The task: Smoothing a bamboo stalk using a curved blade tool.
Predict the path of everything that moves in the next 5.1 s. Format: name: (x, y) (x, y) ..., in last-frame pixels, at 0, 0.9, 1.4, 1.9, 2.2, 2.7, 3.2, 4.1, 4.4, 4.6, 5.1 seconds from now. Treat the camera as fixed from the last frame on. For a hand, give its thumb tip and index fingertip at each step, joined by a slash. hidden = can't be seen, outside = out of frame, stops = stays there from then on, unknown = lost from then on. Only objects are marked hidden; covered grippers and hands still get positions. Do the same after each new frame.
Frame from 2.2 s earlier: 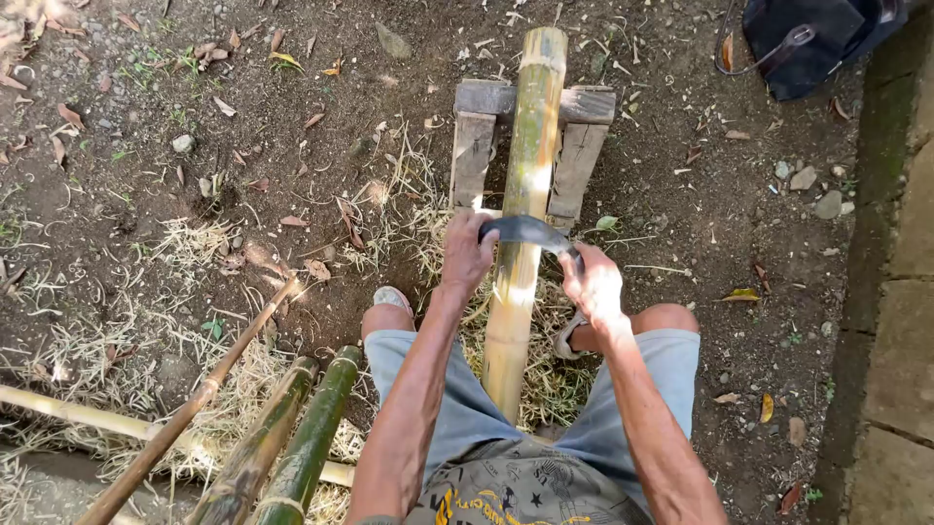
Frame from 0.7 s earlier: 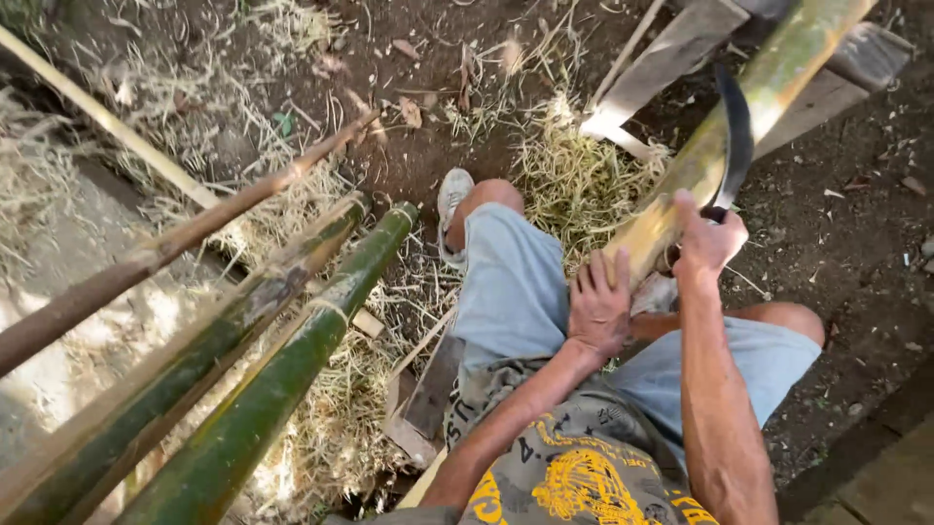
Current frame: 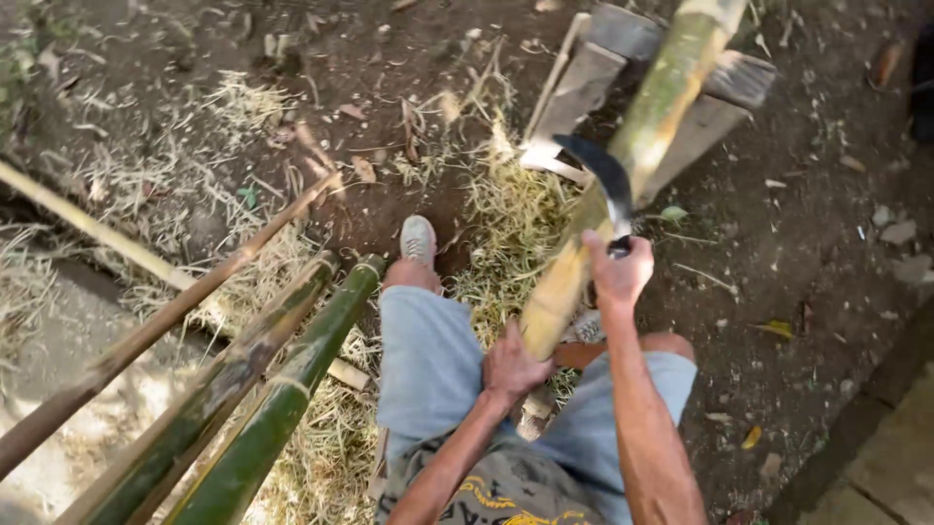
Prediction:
curved dark sickle blade: (610, 175) (614, 187) (612, 192) (619, 205) (628, 190) (578, 295) (636, 186) (642, 201) (621, 230) (588, 289) (641, 195)
thick, partly shaved green-yellow bamboo stalk: (587, 251) (585, 263) (590, 257) (607, 235) stops
left hand: (549, 359)/(520, 335) (563, 369)/(524, 341) (567, 377)/(522, 345) (584, 184)/(583, 156) (595, 194)/(598, 182) (545, 295)/(544, 278) (608, 186)/(610, 176) (613, 198)/(607, 193) (594, 228)/(593, 226) (554, 294)/(552, 293) (608, 192)/(610, 195)
right hand: (590, 238)/(619, 250) (594, 238)/(623, 252) (591, 245)/(620, 258) (645, 227)/(655, 230) (658, 215)/(668, 201) (593, 312)/(614, 298) (649, 200)/(666, 219) (656, 215)/(674, 235) (635, 243)/(654, 271) (605, 295)/(632, 311) (659, 211)/(677, 237)

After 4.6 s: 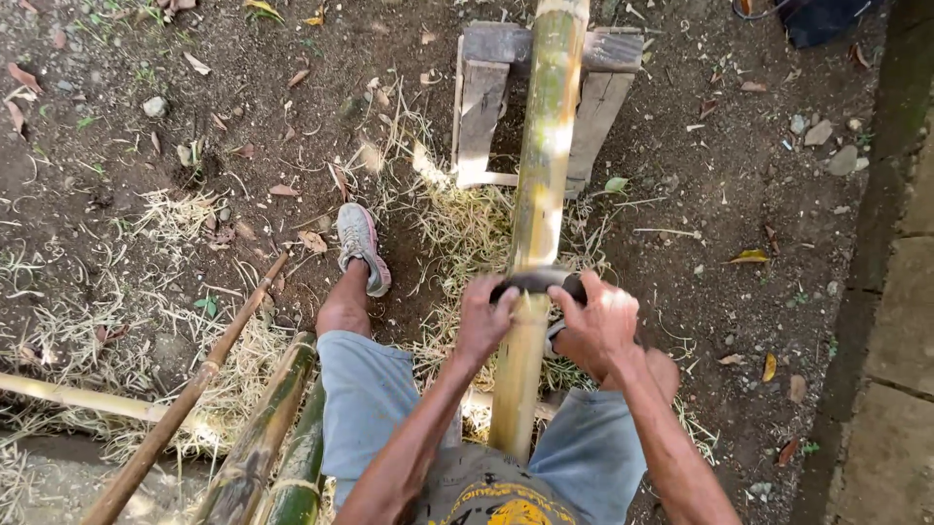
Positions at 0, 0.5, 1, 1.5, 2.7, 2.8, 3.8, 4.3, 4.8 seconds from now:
curved dark sickle blade: (540, 281) (552, 178) (538, 289) (546, 170) (552, 197) (548, 248) (540, 268) (549, 181) (547, 246)
left hand: (512, 298)/(511, 297) (524, 186)/(528, 188) (507, 297)/(506, 299) (519, 179)/(522, 182) (522, 209)/(520, 210) (510, 257)/(515, 247) (512, 280)/(508, 276) (517, 190)/(517, 183) (517, 263)/(510, 252)
right hand: (556, 281)/(586, 286) (571, 188)/(599, 204) (554, 297)/(582, 301) (558, 178)/(594, 191) (560, 209)/(581, 217) (562, 250)/(577, 262) (547, 280)/(567, 262) (561, 189)/(577, 171) (548, 258)/(571, 241)

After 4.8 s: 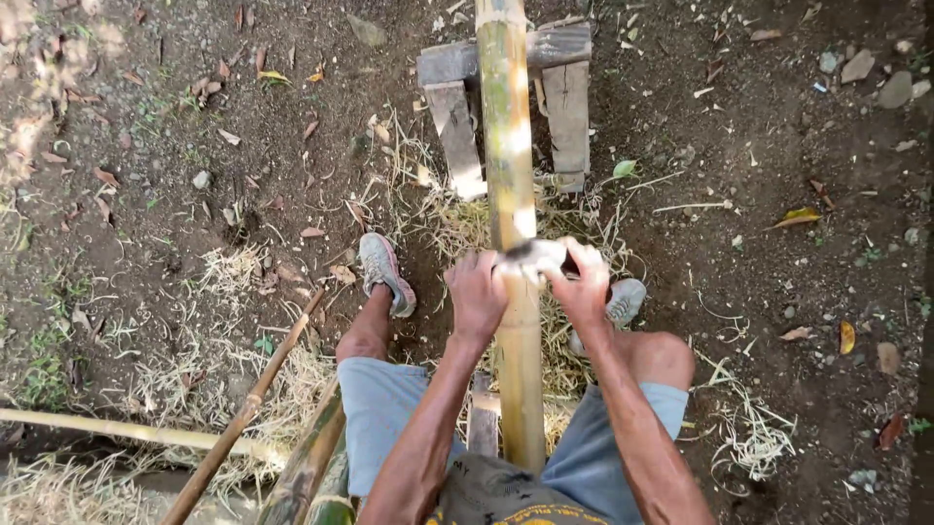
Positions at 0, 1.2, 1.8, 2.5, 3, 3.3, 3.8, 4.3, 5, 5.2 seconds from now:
curved dark sickle blade: (534, 254) (532, 288) (523, 166) (531, 247) (526, 172) (527, 263) (519, 179) (528, 253) (522, 232) (520, 334)
left hand: (504, 276)/(496, 266) (499, 303)/(493, 301) (490, 176)/(480, 176) (486, 267)/(482, 267) (492, 190)/(482, 181) (485, 285)/(482, 277) (485, 194)/(477, 192) (485, 273)/(477, 271) (471, 247)/(467, 245) (479, 357)/(472, 353)
right hand: (539, 265)/(560, 244) (551, 298)/(559, 272) (554, 183)/(558, 187) (560, 257)/(571, 261) (555, 191)/(559, 193) (552, 274)/(558, 271) (552, 192)/(552, 198) (555, 263)/(563, 261) (557, 241)/(569, 235) (553, 340)/(572, 337)

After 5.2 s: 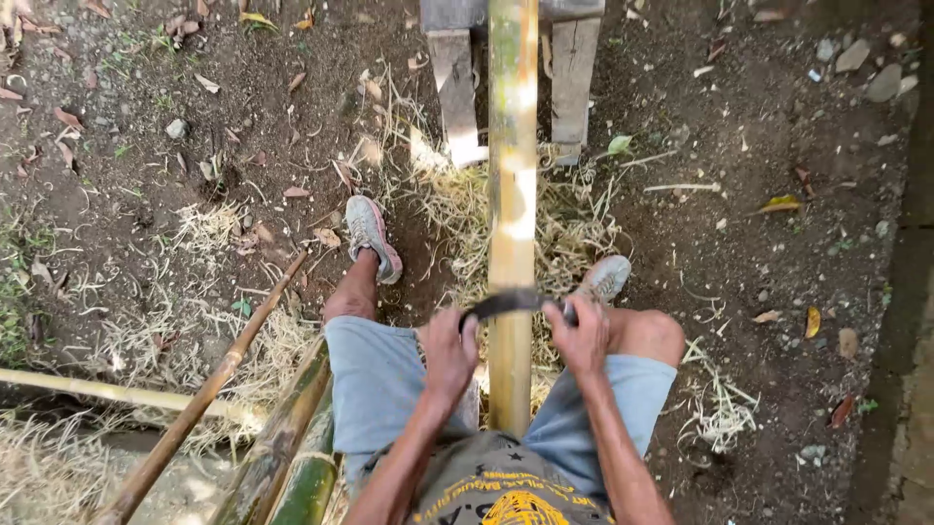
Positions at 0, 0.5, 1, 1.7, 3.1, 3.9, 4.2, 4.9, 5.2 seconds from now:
curved dark sickle blade: (515, 300) (514, 170) (514, 198) (512, 151) (529, 314) (547, 129) (542, 151) (544, 184) (538, 127)
thick, partly shaved green-yellow bamboo stalk: (512, 201) (512, 201) (512, 201) (512, 201) (515, 207) (533, 204) stops
left hand: (473, 322)/(466, 318) (474, 194)/(478, 199) (472, 214)/(479, 217) (475, 174)/(480, 176) (540, 256)/(495, 226) (518, 139)/(503, 133) (512, 159)/(503, 156) (499, 207)/(497, 195) (499, 140)/(494, 140)
right hand: (547, 308)/(565, 305) (549, 178)/(581, 194) (548, 209)/(575, 221) (543, 155)/(574, 170) (533, 325)/(556, 325) (578, 144)/(583, 160) (575, 161)/(579, 169) (571, 191)/(581, 187) (572, 133)/(578, 135)

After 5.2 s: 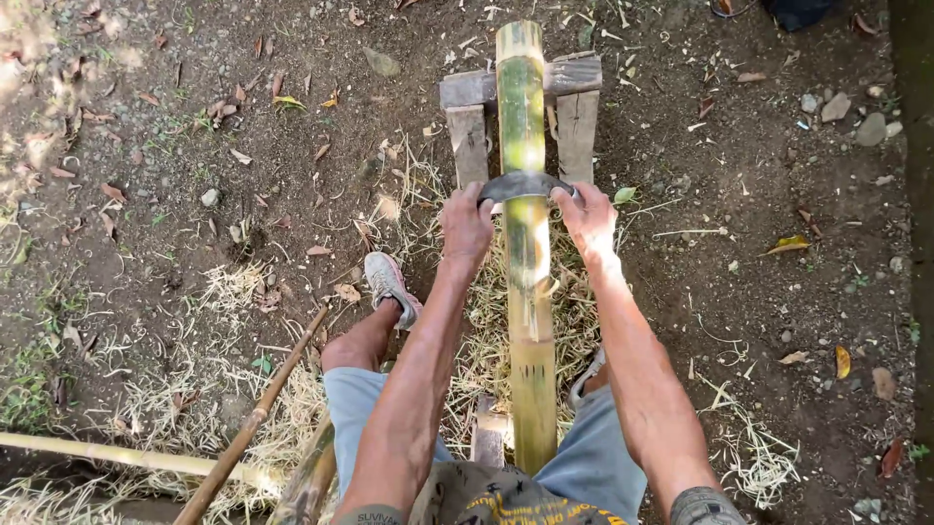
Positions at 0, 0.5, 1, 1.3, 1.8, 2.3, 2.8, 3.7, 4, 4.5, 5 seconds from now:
curved dark sickle blade: (525, 185) (533, 251) (535, 330) (531, 240) (523, 203) (529, 273) (529, 316) (523, 226) (528, 290) (527, 306) (530, 180)
left hand: (490, 198)/(485, 198) (491, 270)/(490, 266) (498, 356)/(490, 342) (487, 265)/(484, 251) (486, 214)/(483, 210) (487, 289)/(482, 286) (493, 338)/(487, 336) (486, 244)/(480, 237) (487, 311)/(481, 305) (489, 327)/(483, 327) (495, 201)/(490, 201)
right hand: (557, 190)/(563, 191) (565, 257)/(573, 256) (564, 335)/(575, 342) (563, 243)/(569, 238) (559, 207)/(570, 208) (563, 284)/(571, 278) (562, 318)/(569, 314) (558, 232)/(574, 230) (564, 299)/(576, 294) (559, 309)/(573, 305) (565, 185)/(584, 188)

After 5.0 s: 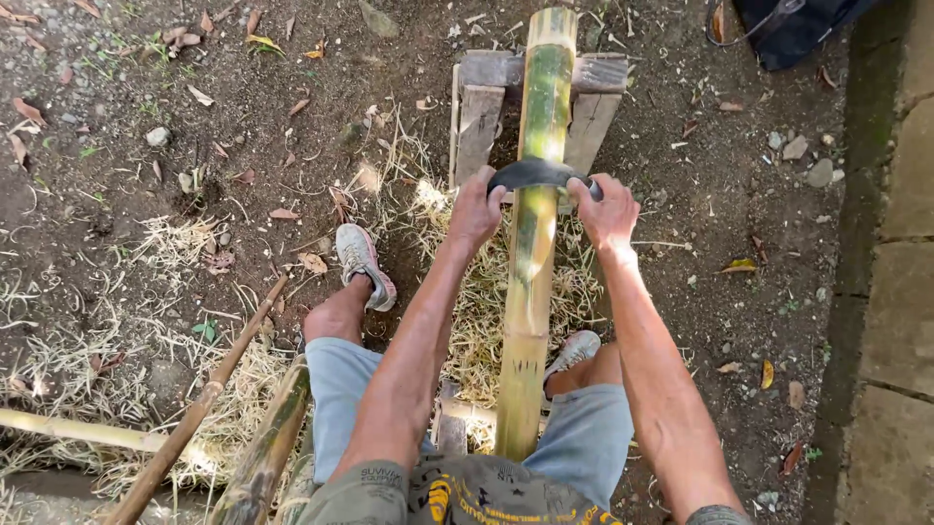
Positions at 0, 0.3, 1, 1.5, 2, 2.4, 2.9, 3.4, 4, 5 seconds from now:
curved dark sickle blade: (539, 172) (534, 209) (521, 334) (530, 180) (532, 231) (524, 342) (538, 239) (545, 192) (530, 338) (536, 198)
left hand: (501, 189)/(495, 188) (495, 227)/(495, 225) (484, 354)/(474, 352) (494, 199)/(491, 197) (488, 250)/(480, 233) (484, 361)/(481, 359) (496, 258)/(491, 238) (508, 212)/(506, 213) (492, 358)/(485, 359) (501, 217)/(504, 210)
right hand: (572, 183)/(588, 189) (567, 220)/(587, 221) (554, 338)/(572, 345) (568, 187)/(585, 200) (563, 243)/(587, 236) (557, 346)/(574, 346) (573, 242)/(590, 252) (579, 205)/(600, 205) (566, 343)/(587, 345) (571, 206)/(596, 208)

